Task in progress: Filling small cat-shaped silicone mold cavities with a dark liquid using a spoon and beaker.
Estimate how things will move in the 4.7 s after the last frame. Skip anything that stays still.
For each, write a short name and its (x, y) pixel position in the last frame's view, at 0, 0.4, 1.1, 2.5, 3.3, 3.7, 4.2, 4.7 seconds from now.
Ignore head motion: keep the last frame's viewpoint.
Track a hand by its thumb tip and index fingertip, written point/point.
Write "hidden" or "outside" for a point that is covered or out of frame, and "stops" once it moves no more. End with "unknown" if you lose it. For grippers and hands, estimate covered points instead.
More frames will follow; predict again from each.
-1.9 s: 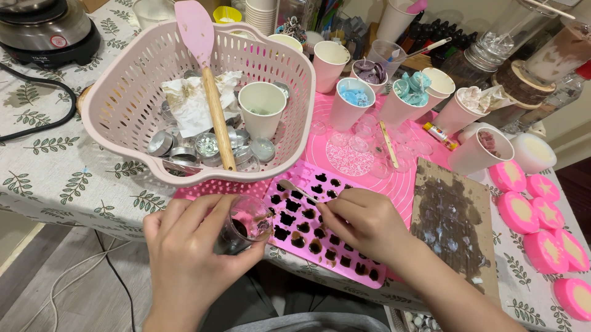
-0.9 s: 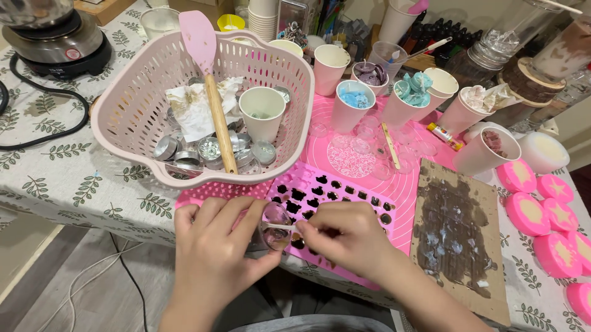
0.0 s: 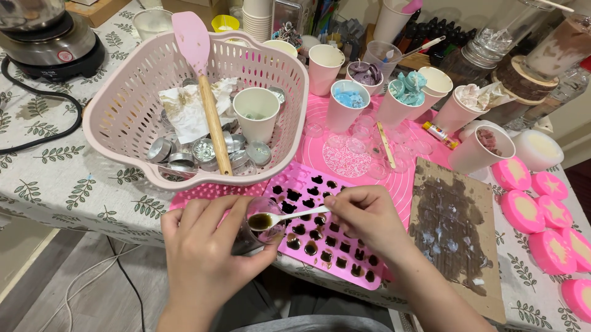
small glass beaker: (255, 228) (254, 225) (251, 224) (244, 226) (245, 225) (258, 227) (269, 227) (263, 224)
small white plastic spoon: (294, 215) (314, 200) (329, 182) (309, 178) (330, 176) (286, 229) (286, 227) (293, 220)
left hand: (272, 239)/(246, 200) (272, 233)/(244, 197) (267, 232)/(239, 199) (262, 237)/(231, 200) (260, 236)/(232, 199) (269, 244)/(249, 201) (273, 245)/(262, 202) (278, 235)/(253, 198)
right hand: (331, 200)/(330, 213) (352, 189)/(357, 207) (363, 175)/(364, 193) (323, 179)/(334, 186) (366, 181)/(363, 195) (314, 238)/(322, 246) (308, 219)/(306, 230) (325, 209)/(328, 224)

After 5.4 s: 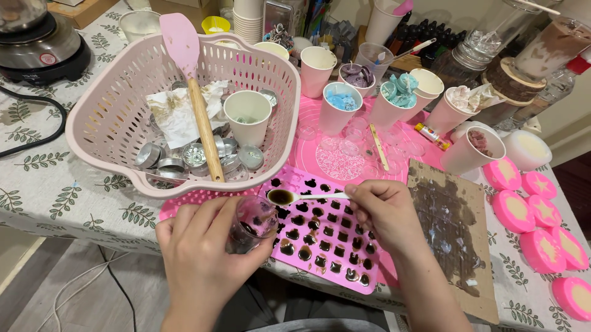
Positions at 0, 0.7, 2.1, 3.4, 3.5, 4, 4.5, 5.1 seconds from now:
small glass beaker: (250, 225) (243, 228) (240, 229) (249, 225) (252, 227) (262, 231) (263, 226) (255, 222)
small white plastic spoon: (311, 196) (322, 174) (319, 168) (318, 204) (301, 218) (279, 227) (284, 223) (307, 205)
left hand: (266, 233)/(236, 201) (259, 238)/(227, 201) (258, 235)/(222, 203) (262, 238)/(236, 198) (264, 238)/(242, 200) (273, 246)/(257, 204) (275, 237)/(251, 198) (270, 233)/(244, 190)
right hand: (352, 189)/(356, 207) (350, 169)/(354, 189) (341, 161)/(344, 181) (361, 207)/(361, 221) (341, 223)/(348, 233) (301, 224)/(308, 234) (312, 209)/(316, 226) (347, 194)/(353, 211)

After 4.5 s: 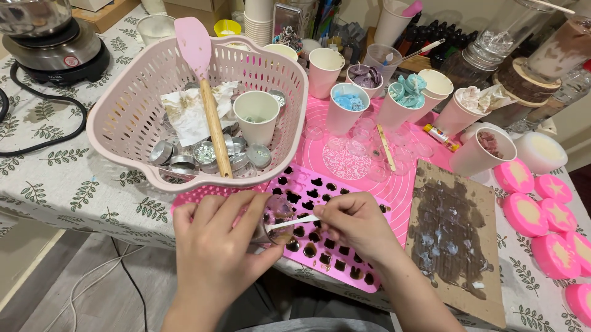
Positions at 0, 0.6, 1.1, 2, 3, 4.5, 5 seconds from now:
small glass beaker: (272, 222) (264, 219) (260, 220) (256, 223) (277, 230) (255, 221) (253, 223)
small white plastic spoon: (292, 221) (314, 205) (336, 190) (326, 191) (289, 226) (328, 198) (332, 189)
left hand: (283, 234)/(261, 195) (277, 229)/(254, 187) (273, 229)/(246, 195) (269, 236)/(240, 199) (283, 248)/(270, 201) (270, 228)/(240, 194) (267, 235)/(237, 198)
right hand: (319, 209)/(322, 225) (354, 194)/(359, 211) (373, 183)/(376, 203) (347, 201)/(356, 206) (312, 229)/(319, 234) (368, 189)/(373, 207) (363, 186)/(364, 203)

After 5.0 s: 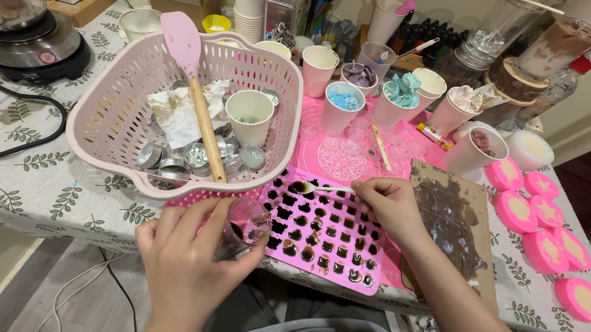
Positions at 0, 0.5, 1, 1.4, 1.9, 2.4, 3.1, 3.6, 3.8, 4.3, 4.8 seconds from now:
small glass beaker: (244, 227) (246, 227) (248, 229) (258, 230) (276, 240) (277, 239) (255, 230) stops
small white plastic spoon: (325, 188) (320, 192) (326, 185) (318, 214) (288, 233) (292, 235) (313, 214) (331, 189) (331, 183) (325, 180) (316, 184)
left hand: (259, 239)/(226, 201) (263, 237)/(228, 202) (264, 239)/(232, 204) (269, 245)/(247, 202) (278, 264)/(273, 212) (282, 262)/(273, 212) (270, 242)/(242, 203) (266, 244)/(241, 206) (270, 243)/(242, 206) stops
right hand: (356, 185)/(358, 201) (345, 200)/(350, 204) (356, 192)/(355, 204) (365, 212)/(366, 228) (308, 232)/(322, 246) (318, 226)/(322, 240) (358, 206)/(357, 216) (369, 186)/(372, 205) (364, 180)/(366, 199) (353, 182)/(355, 198) (334, 202)/(344, 205)

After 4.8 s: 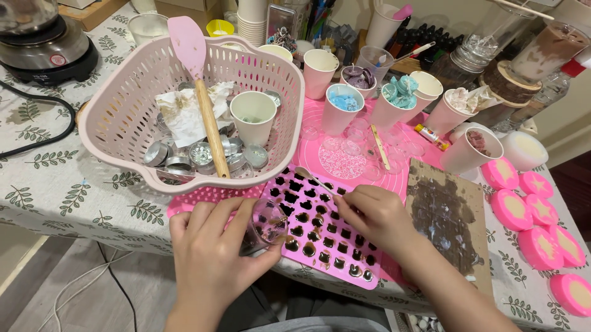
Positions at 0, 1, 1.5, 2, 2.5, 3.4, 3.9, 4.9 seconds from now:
small glass beaker: (264, 226) (280, 233) (275, 228) (265, 223) (264, 224) (261, 223) (267, 224) (282, 235)
small white plastic spoon: (319, 183) (293, 233) (297, 227) (317, 207) (330, 183) (322, 184) (318, 220) (294, 235)
left hand: (277, 241)/(249, 201) (286, 259)/(277, 207) (284, 246)/(266, 202) (277, 237)/(252, 195) (278, 236)/(253, 197) (273, 238)/(250, 197) (280, 237)/(255, 199) (286, 256)/(277, 209)
right hand: (337, 200)/(346, 203) (311, 224)/(329, 244) (327, 215)/(329, 226) (357, 196)/(359, 206) (363, 179)/(365, 194) (340, 200)/(350, 204) (358, 231)/(360, 238) (314, 224)/(323, 235)

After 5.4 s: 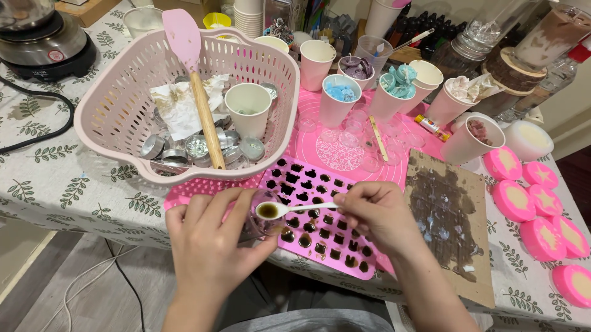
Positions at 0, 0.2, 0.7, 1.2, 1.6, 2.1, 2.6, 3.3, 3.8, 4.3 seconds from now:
small glass beaker: (260, 217) (253, 216) (252, 215) (253, 216) (253, 216) (257, 216) (277, 221) (264, 214) (251, 212) (246, 214)
small white plastic spoon: (299, 207) (314, 193) (328, 169) (321, 171) (320, 170) (324, 191) (284, 225) (301, 208) (328, 168) (325, 168)
left hand: (274, 230)/(249, 191) (267, 226)/(239, 191) (265, 226)/(236, 190) (266, 225)/(239, 190) (267, 228)/(237, 191) (269, 228)/(244, 188) (281, 247)/(273, 196) (276, 223)/(250, 188) (267, 221)/(236, 188) (261, 225)/(229, 189)
right hand: (342, 199)/(346, 208) (356, 187)/(359, 197) (355, 166)/(359, 181) (342, 179)/(348, 184) (342, 180)/(349, 184) (366, 199)/(371, 212) (299, 225)/(315, 235) (344, 197)/(350, 206) (363, 167)/(365, 180) (351, 170)/(354, 183)

